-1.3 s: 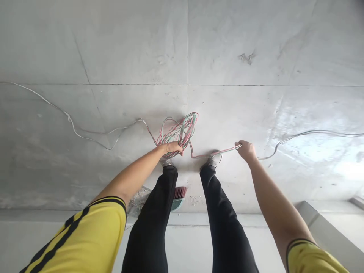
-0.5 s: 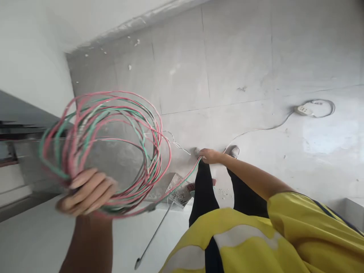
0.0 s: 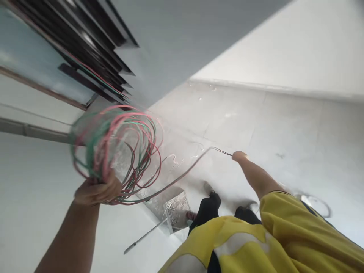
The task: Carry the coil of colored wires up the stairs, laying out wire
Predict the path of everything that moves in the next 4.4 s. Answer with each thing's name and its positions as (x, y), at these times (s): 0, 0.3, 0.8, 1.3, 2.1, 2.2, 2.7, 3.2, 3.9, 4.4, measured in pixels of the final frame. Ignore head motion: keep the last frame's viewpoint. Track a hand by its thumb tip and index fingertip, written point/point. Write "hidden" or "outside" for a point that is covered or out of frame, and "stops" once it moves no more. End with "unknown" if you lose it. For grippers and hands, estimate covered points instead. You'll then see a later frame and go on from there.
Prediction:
coil of red, green and white wires: (117, 155) (134, 163) (80, 170) (89, 164) (58, 144) (13, 139) outside (6, 130) (13, 124) outside
right hand: (233, 160)/(234, 161) (173, 129)/(179, 131) (152, 123)/(156, 124) unknown

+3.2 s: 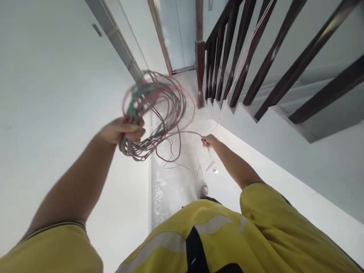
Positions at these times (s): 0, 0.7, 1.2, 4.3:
coil of red, green and white wires: (155, 114) (152, 88) (146, 52) (161, 57)
left hand: (139, 127)/(139, 129) (158, 85)/(157, 87) (142, 49)/(143, 49) (159, 45)/(161, 51)
right hand: (198, 139)/(202, 141) (160, 74)/(161, 73) unknown

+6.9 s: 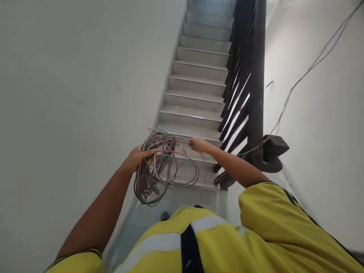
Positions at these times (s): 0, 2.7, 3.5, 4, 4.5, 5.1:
coil of red, green and white wires: (159, 165) (189, 160) (170, 148) (170, 151) (169, 150) (185, 124)
left hand: (158, 148)/(153, 153) (191, 155)/(189, 154) (158, 138)/(158, 139) unknown
right hand: (194, 146)/(192, 146) (202, 144)/(202, 144) (231, 145)/(234, 144) (218, 148)/(221, 148) (187, 164)/(188, 164) (186, 117)/(188, 118)

